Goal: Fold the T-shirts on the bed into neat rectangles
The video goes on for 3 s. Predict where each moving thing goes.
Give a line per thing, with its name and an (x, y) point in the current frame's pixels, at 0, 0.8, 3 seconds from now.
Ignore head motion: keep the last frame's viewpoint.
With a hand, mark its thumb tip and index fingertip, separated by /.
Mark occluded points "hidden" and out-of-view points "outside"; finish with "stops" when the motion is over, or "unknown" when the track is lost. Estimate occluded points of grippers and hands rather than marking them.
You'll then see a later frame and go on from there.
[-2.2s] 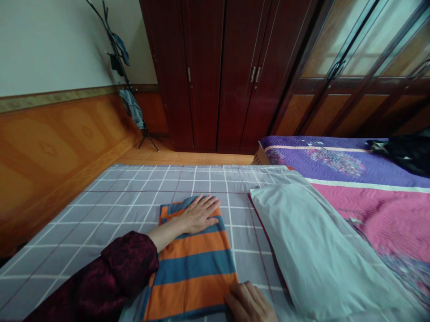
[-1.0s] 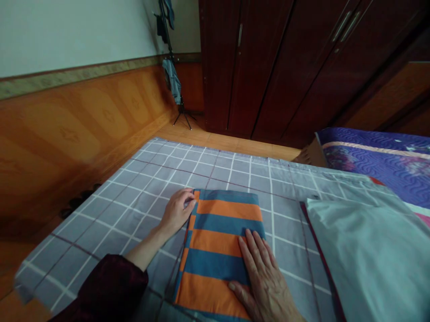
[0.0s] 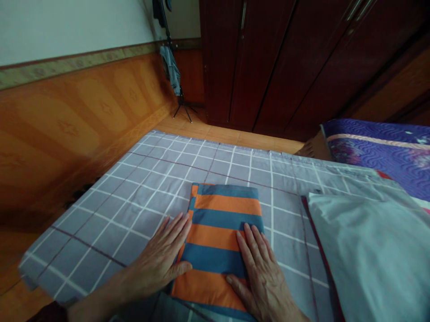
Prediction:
orange and blue striped T-shirt: (218, 246) (218, 246) (263, 264)
left hand: (191, 265)/(195, 225) (220, 212)/(218, 186) (244, 199)/(235, 180)
right hand: (231, 272)/(238, 235) (233, 275)/(242, 236) outside

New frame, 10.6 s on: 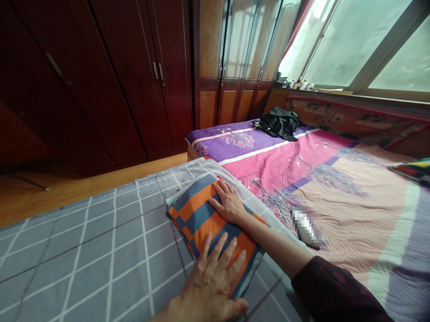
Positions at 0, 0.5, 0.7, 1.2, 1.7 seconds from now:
orange and blue striped T-shirt: (215, 228) (217, 229) (217, 230) (214, 234) outside
pale grey-green T-shirt: (176, 197) (215, 291) (214, 291) (247, 279) hidden
left hand: (243, 308)/(245, 256) (180, 248)/(185, 233) (190, 234)/(194, 224) (191, 231)/(196, 218) unknown
right hand: (209, 199)/(213, 184) (226, 192)/(231, 198) (219, 197)/(225, 206) (211, 207)/(213, 204) outside

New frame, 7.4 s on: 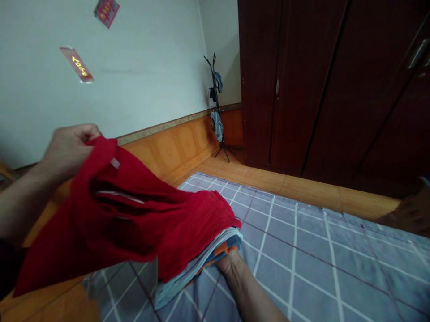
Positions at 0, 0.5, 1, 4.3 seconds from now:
pale grey-green T-shirt: hidden (191, 275) (215, 245) (191, 273)
plain red T-shirt: hidden (195, 233) (216, 215) (137, 236)

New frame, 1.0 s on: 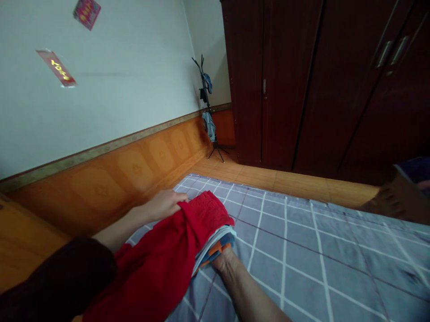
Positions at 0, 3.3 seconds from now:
pale grey-green T-shirt: (210, 244) (187, 274)
plain red T-shirt: (210, 215) (128, 242)
left hand: (182, 204)/(183, 207) (172, 166)/(174, 163)

